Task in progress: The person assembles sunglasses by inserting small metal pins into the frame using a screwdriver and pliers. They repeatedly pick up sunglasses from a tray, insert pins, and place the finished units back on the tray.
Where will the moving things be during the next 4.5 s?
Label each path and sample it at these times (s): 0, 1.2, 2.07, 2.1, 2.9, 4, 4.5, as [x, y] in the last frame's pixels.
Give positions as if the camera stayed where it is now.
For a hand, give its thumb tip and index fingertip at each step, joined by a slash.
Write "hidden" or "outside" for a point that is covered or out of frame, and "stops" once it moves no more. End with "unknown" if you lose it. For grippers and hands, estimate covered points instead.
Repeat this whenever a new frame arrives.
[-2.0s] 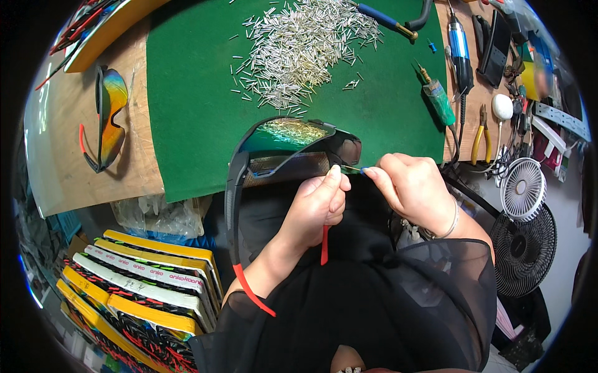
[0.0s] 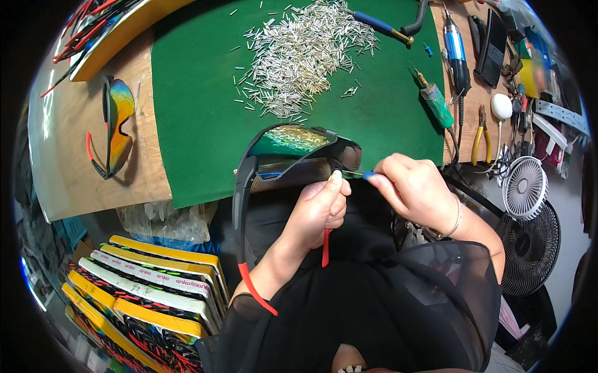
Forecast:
black sunglasses with mirrored lens and red tips: [296, 153] [294, 149] [290, 156] [288, 162] [236, 168] [258, 207] [284, 202]
blue screwdriver with brass end: [373, 176] [375, 179] [390, 196] [391, 196] [401, 72] [383, 54] [383, 54]
yellow-handled pliers: [482, 132] [482, 132] [482, 132] [482, 132] [482, 132] [364, 202] [368, 205]
left hand: [333, 172]/[346, 192] [332, 171]/[344, 190] [336, 185]/[347, 197] [335, 189]/[347, 195] [302, 158]/[315, 160] [314, 170]/[328, 172] [308, 170]/[317, 169]
right hand: [369, 185]/[386, 175] [371, 188]/[384, 173] [383, 197]/[390, 182] [386, 197]/[392, 182] [353, 104]/[377, 56] [360, 212]/[361, 180] [361, 215]/[364, 189]

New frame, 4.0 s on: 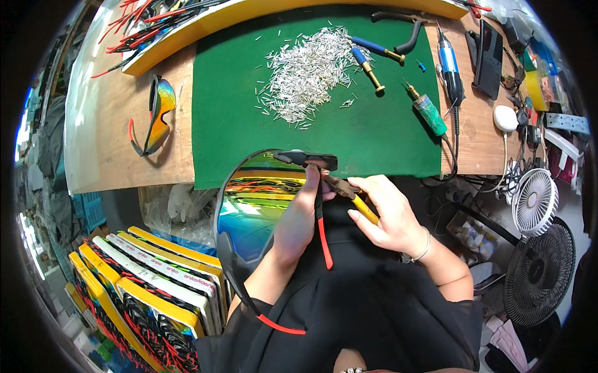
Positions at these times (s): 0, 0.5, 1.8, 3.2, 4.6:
black sunglasses with mirrored lens and red tips: [262, 191] [288, 197] [362, 184] [319, 161] [301, 144]
yellow-handled pliers: [358, 200] [362, 205] [479, 148] stops
green electric screwdriver: [429, 113] [429, 113] [429, 113] [429, 113] [410, 149]
left hand: [311, 165]/[324, 169] [311, 171]/[320, 172] [341, 180]/[348, 183] [333, 189]/[347, 192] [338, 180]/[346, 193]
right hand: [356, 212]/[356, 181] [357, 215]/[359, 190] [369, 185]/[366, 153] [354, 167]/[350, 161] [404, 155]/[404, 124]

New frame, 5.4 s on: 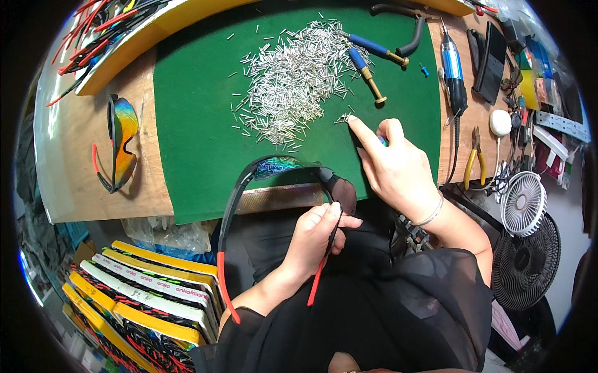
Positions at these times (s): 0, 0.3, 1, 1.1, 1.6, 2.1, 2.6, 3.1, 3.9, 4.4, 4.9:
black sunglasses with mirrored lens and red tips: [292, 172] [292, 170] [299, 160] [299, 160] [304, 158] [303, 164] [308, 166] [305, 169] [286, 162] [342, 214] [293, 185]
green electric screwdriver: [386, 146] [389, 144] [397, 225] [389, 224] [384, 220] hidden hidden hidden [415, 129] [427, 138] [427, 138]
left hand: [336, 202]/[349, 219] [334, 199]/[353, 218] [333, 196]/[348, 213] [332, 197]/[347, 213] [333, 197]/[346, 208] [334, 193]/[348, 212] [334, 192]/[344, 208] [333, 193]/[344, 210] [335, 198]/[350, 202] [337, 209]/[348, 205] [280, 175]/[277, 157]
right hand: [367, 152]/[357, 122] [370, 144]/[363, 114] [390, 229]/[364, 215] [384, 226]/[360, 213] [379, 223]/[362, 207] [377, 221]/[359, 203] [372, 219]/[353, 198] [369, 220]/[350, 197] [407, 143]/[407, 114] [356, 192]/[350, 176] [306, 205]/[307, 202]

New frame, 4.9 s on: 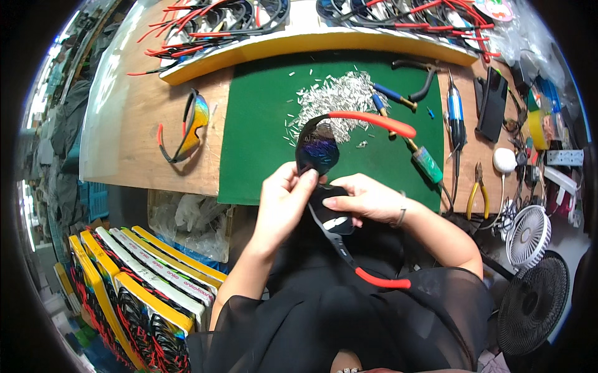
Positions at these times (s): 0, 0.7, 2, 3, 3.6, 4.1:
black sunglasses with mirrored lens and red tips: [320, 177] [208, 124] stops
black sunglasses with mirrored lens and red tips: [193, 126] [187, 119] [344, 226] [341, 251] [356, 249] [355, 233]
left hand: [311, 176]/[311, 166] [189, 130]/[179, 126] [343, 202]/[324, 178] [362, 213]/[367, 199] [358, 286]/[376, 240] [356, 266]/[365, 200]
right hand: [326, 200]/[328, 204] [357, 180]/[355, 176] [366, 301]/[354, 288] [362, 200]/[358, 190] [375, 197]/[359, 181] [371, 196]/[362, 182]

